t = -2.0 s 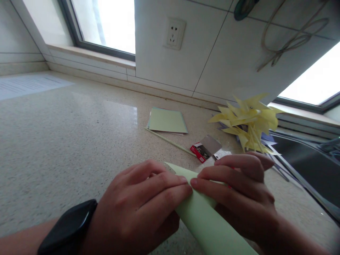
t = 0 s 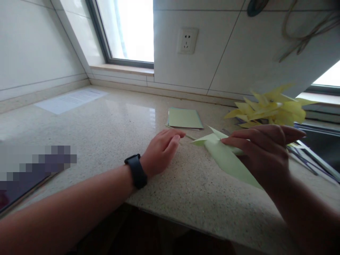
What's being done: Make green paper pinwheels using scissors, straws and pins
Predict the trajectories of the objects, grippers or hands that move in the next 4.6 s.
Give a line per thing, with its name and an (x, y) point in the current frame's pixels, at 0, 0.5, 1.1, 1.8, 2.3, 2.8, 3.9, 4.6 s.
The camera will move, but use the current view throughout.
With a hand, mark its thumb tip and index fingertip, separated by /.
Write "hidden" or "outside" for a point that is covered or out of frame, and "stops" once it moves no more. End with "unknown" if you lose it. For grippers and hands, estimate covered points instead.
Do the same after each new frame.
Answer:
green paper pinwheel: (220, 150) (241, 135) (241, 135) (237, 136) (243, 138) (222, 160) (231, 162) (232, 159)
green straw: (189, 137) (200, 141) (195, 150) (179, 163) (187, 124) (198, 135) (201, 141) (198, 143)
left hand: (176, 134)/(186, 137) (191, 145)/(198, 141) (199, 151)/(198, 152) (190, 149)/(182, 147) (185, 126)/(189, 127) (203, 137)/(210, 136) (217, 152)/(233, 150) (218, 149)/(233, 149)
right hand: (228, 144)/(223, 146) (247, 133)/(246, 131) (242, 132)/(246, 132) (239, 134)/(240, 134) (246, 137)/(245, 136) (238, 159)/(229, 158) (240, 159)/(235, 157) (235, 157)/(235, 152)

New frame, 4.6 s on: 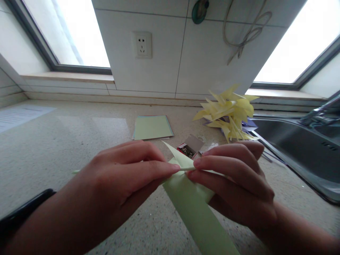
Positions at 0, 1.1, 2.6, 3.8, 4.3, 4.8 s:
green paper pinwheel: (187, 188) (186, 189) (187, 190) hidden (197, 185) (193, 181)
green straw: (149, 170) (140, 176) (139, 179) hidden (149, 182) (150, 170)
left hand: (168, 178)/(186, 175) (169, 180)/(193, 180) (168, 182)/(194, 185) unknown
right hand: (193, 180)/(192, 174) (193, 180)/(188, 177) (194, 180)/(189, 183) unknown

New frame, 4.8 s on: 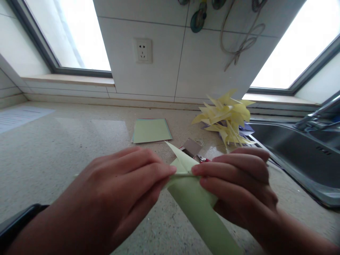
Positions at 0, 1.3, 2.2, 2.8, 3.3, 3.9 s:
green paper pinwheel: (190, 186) (160, 119) (153, 115) (157, 117) (170, 109) (158, 99)
green straw: (149, 175) (156, 170) (163, 158) (167, 151) (174, 145) (173, 130)
left hand: (164, 184)/(181, 177) (160, 157)/(164, 157) (151, 146)/(158, 153) (136, 134)/(138, 144) (126, 132)/(146, 144) (160, 165)/(161, 171)

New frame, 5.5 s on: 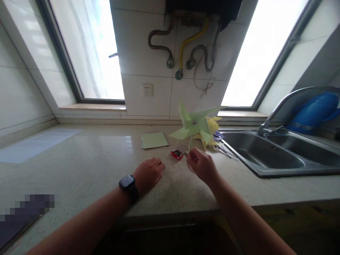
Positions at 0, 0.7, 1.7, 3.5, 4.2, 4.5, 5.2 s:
green paper pinwheel: (193, 123) (199, 119) (191, 120) (211, 120) (212, 124) (212, 125) (217, 125)
green straw: (190, 144) (198, 142) (196, 141) hidden hidden hidden hidden
left hand: (163, 174)/(165, 169) (155, 181)/(164, 174) stops
right hand: (189, 156)/(192, 159) (196, 151)/(197, 148) (197, 150)/(198, 146) (212, 142)/(214, 141) (209, 145)/(211, 143) (208, 146)/(210, 144) (209, 143)/(211, 141)

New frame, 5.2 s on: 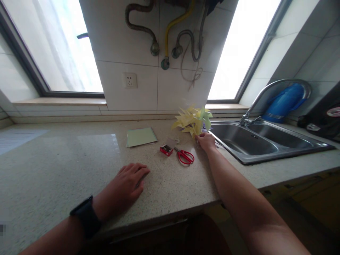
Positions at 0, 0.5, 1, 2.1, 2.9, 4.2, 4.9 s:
green paper pinwheel: (205, 118) (214, 115) (213, 133) (213, 138) (209, 137) stops
green straw: hidden (210, 132) (217, 148) (226, 161) hidden hidden (223, 155)
right hand: (197, 135)/(200, 133) (205, 139)/(208, 138) (215, 153)/(217, 152) (219, 146)/(224, 149) (192, 136)/(193, 131) (196, 126)/(198, 123) (202, 127)/(204, 125)

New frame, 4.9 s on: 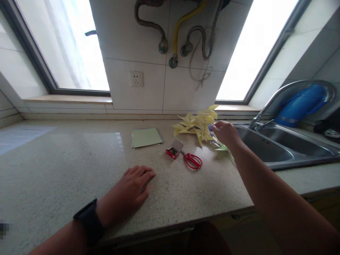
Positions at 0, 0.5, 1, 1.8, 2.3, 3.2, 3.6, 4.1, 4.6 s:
green paper pinwheel: (222, 148) (222, 148) (222, 148) (229, 147) (222, 130) (211, 131) stops
green straw: (233, 161) hidden hidden (233, 160) (226, 143) (223, 146) (221, 148) stops

